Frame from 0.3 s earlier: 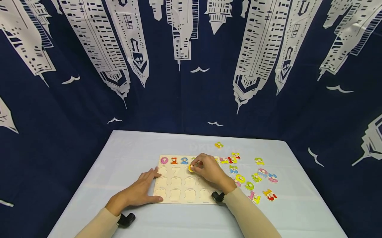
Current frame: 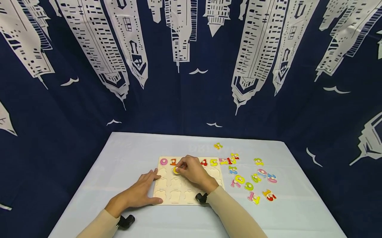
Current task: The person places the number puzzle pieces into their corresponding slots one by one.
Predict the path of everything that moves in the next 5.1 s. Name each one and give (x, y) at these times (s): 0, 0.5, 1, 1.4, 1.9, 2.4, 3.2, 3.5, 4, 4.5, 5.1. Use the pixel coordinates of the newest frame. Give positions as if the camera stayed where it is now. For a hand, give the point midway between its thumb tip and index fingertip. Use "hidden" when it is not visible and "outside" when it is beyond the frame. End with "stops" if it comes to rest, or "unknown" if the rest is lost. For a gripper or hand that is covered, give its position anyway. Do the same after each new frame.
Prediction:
yellow-orange number 6 piece: (176, 171) (162, 173) stops
pink number 7 piece: (235, 184) (235, 184) (235, 184) (235, 184) (235, 184) (235, 184) (235, 184) (234, 183) (230, 181) (212, 175) (182, 172)
right hand: (180, 170) (168, 172) (166, 172) (169, 172) (183, 171) (211, 173) (238, 183) (238, 183) (235, 180) (217, 174) (188, 171)

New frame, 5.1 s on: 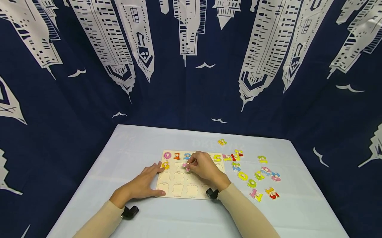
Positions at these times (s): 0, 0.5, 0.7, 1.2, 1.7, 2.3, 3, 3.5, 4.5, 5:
pink number 7 piece: (186, 167) (179, 166) stops
yellow number 8 piece: (243, 176) (243, 176) (243, 176) (243, 176) (243, 176) (243, 176) (243, 176) (243, 176) (212, 169) (194, 166)
right hand: (192, 166) (184, 165) (184, 165) (184, 166) (189, 166) (229, 169) (244, 176) (246, 175) (216, 169) (198, 166)

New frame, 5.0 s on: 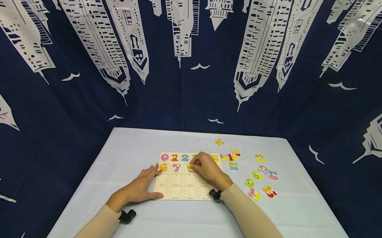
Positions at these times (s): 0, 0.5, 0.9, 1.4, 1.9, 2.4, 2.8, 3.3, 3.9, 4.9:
right hand: (195, 167) (192, 168) (192, 168) (192, 168) (192, 168) (192, 167) (194, 168) (204, 168) (243, 176) (248, 180)

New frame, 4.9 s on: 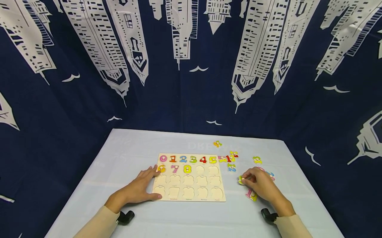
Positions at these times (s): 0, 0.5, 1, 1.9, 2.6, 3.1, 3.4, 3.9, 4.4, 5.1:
green number 9 piece: (241, 180) (220, 175) (203, 170) stops
blue and pink number 10 piece: (261, 171) (261, 171) (261, 171) (261, 171) (261, 171) (261, 171) (261, 171) (261, 170) (260, 171) (249, 169)
right hand: (246, 181) (225, 175) (207, 171) (203, 169) (216, 167) (254, 164) (263, 171) (264, 171) (265, 170) (254, 168)

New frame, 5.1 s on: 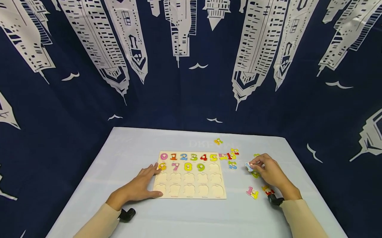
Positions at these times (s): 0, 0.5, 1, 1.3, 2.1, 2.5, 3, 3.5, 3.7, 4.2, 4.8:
blue and pink number 10 piece: (249, 167) (234, 169) (217, 169) stops
yellow and red number 11 piece: (235, 151) (235, 151) (235, 151) (235, 151) (235, 151) (235, 151) (235, 151) (235, 151) (233, 151) (237, 147) (210, 158)
right hand: (255, 166) (240, 168) (224, 168) (220, 168) (221, 169) (235, 168) (245, 161) (239, 151) (239, 151) (243, 147) (215, 156)

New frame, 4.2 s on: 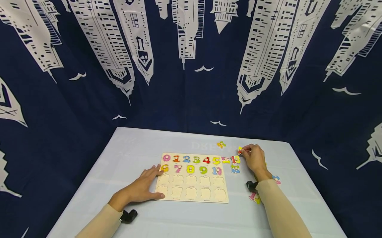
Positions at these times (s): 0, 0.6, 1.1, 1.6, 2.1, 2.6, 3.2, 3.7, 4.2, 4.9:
yellow and red number 11 piece: (241, 151) (213, 160) (172, 178) (164, 179) stops
green and blue number 12 piece: (235, 169) (235, 169) (235, 169) (235, 169) (235, 169) (235, 169) (235, 169) (235, 169) (234, 168) (208, 171)
right hand: (246, 150) (218, 159) (177, 176) (168, 178) (170, 178) (192, 174) (238, 165) (242, 170) (240, 168) (213, 171)

